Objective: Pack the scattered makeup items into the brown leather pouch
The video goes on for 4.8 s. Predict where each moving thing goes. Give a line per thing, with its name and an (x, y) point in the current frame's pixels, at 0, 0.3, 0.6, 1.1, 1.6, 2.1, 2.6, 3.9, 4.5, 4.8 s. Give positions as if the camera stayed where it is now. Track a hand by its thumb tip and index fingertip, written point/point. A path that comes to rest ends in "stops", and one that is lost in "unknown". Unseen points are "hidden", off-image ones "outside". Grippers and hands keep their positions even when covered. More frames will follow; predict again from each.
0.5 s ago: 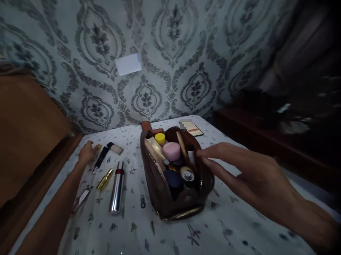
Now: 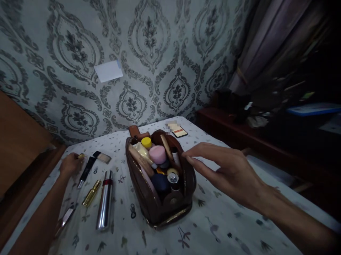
small gold item with ribbon: (81, 157) (91, 139) (147, 131) (179, 130) (180, 137) (174, 137) (166, 127) hidden hidden hidden
left hand: (85, 152)/(81, 156) (92, 142)/(89, 140) (150, 142)/(146, 132) (146, 144)/(148, 138) (143, 142)/(146, 138) (138, 144)/(144, 146) (143, 149)/(150, 154) (141, 146)/(146, 152) stops
right hand: (190, 157)/(183, 159) (169, 149)/(163, 152) (148, 137)/(140, 124) (177, 128)/(175, 125) (179, 135)/(174, 131) (170, 138)/(171, 136) (164, 128)/(164, 125) (151, 138)/(150, 135) (152, 144)/(150, 141) (153, 144)/(153, 144)

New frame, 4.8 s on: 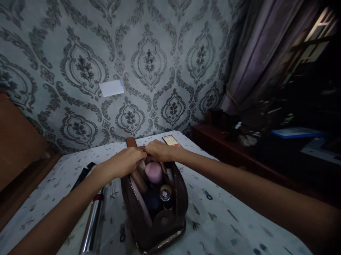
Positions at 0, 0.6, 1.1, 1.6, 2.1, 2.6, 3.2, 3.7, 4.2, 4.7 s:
beige foundation bottle: hidden hidden hidden hidden hidden (95, 171) (95, 171) (95, 171) (93, 172) (86, 251)
black foundation cap: hidden hidden hidden hidden hidden (86, 168) (86, 168) (83, 171) (80, 173) outside
left hand: (136, 160)/(142, 165) (137, 160)/(142, 166) (137, 160)/(141, 166) (138, 161)/(143, 163) (132, 155)/(136, 157) (84, 188)/(89, 187) (74, 212)/(73, 216) (97, 168)/(97, 161) (88, 176)/(88, 171) outside
right hand: (148, 158)/(148, 158) (154, 158)/(151, 160) (151, 156)/(150, 158) (149, 159)/(150, 159) (148, 157)/(148, 161) (150, 174)/(151, 170) (149, 170)/(149, 169) (151, 179)/(147, 182) outside/(81, 248) outside/(86, 254)

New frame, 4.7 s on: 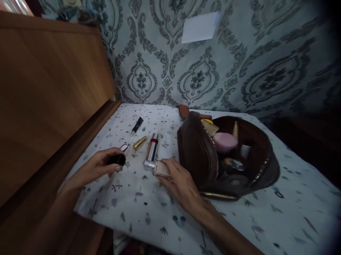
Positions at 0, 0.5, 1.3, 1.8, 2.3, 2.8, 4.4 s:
beige foundation bottle: (161, 169) (160, 176) (162, 179) (168, 180) (170, 181) (164, 185) (170, 183)
black foundation cap: (117, 160) (137, 173) (140, 172) (144, 170) (149, 169) (149, 173) (158, 175)
left hand: (125, 165)/(127, 158) (135, 172)/(140, 160) (138, 169)/(140, 166) (138, 170)/(142, 161) (142, 169)/(147, 158) (148, 178)/(149, 164) (159, 182)/(156, 165)
right hand: (159, 174)/(160, 170) (161, 183)/(155, 176) (159, 185)/(156, 171) (164, 185)/(159, 170) (165, 185)/(161, 176) (161, 190)/(157, 175) (168, 179)/(162, 181)

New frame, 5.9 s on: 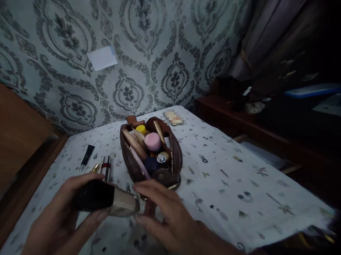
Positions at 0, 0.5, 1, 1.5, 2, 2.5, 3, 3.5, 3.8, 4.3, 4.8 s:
beige foundation bottle: (124, 203) (143, 158) hidden hidden hidden hidden hidden hidden hidden hidden hidden
black foundation cap: hidden (126, 148) (150, 158) (152, 159) (155, 158) (156, 162) (160, 166) (159, 167) (158, 166) (150, 159) hidden
right hand: (136, 217)/(130, 188) (169, 193)/(156, 185) (173, 200)/(160, 191) (173, 198)/(161, 189) (175, 197)/(164, 190) (177, 197)/(164, 190) (176, 195)/(165, 186) (170, 190)/(162, 181) (172, 190)/(165, 177) (149, 147)/(147, 154) (152, 158)/(149, 161)

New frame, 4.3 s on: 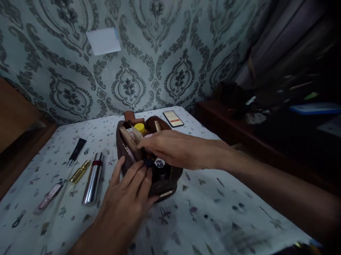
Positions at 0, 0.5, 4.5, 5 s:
right hand: (149, 151)/(146, 158) (150, 161)/(146, 164) (101, 232)/(88, 242) (97, 231)/(86, 243)

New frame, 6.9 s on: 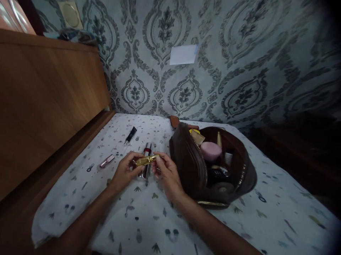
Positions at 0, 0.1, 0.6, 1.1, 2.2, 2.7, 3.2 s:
shiny gold bottle: (146, 161) (147, 161) (147, 161) (147, 161) (170, 170) (172, 173) (169, 174)
left hand: (145, 166)/(144, 158) (145, 166)/(144, 159) (145, 166)/(144, 158) (145, 167)/(144, 158) (170, 188)/(162, 187) (175, 187)/(164, 191) (172, 188)/(161, 192)
right hand: (156, 155)/(153, 154) (157, 155)/(154, 155) (157, 155)/(154, 153) (158, 155)/(155, 155) (178, 147)/(167, 154) (176, 148)/(163, 154) (171, 150)/(159, 155)

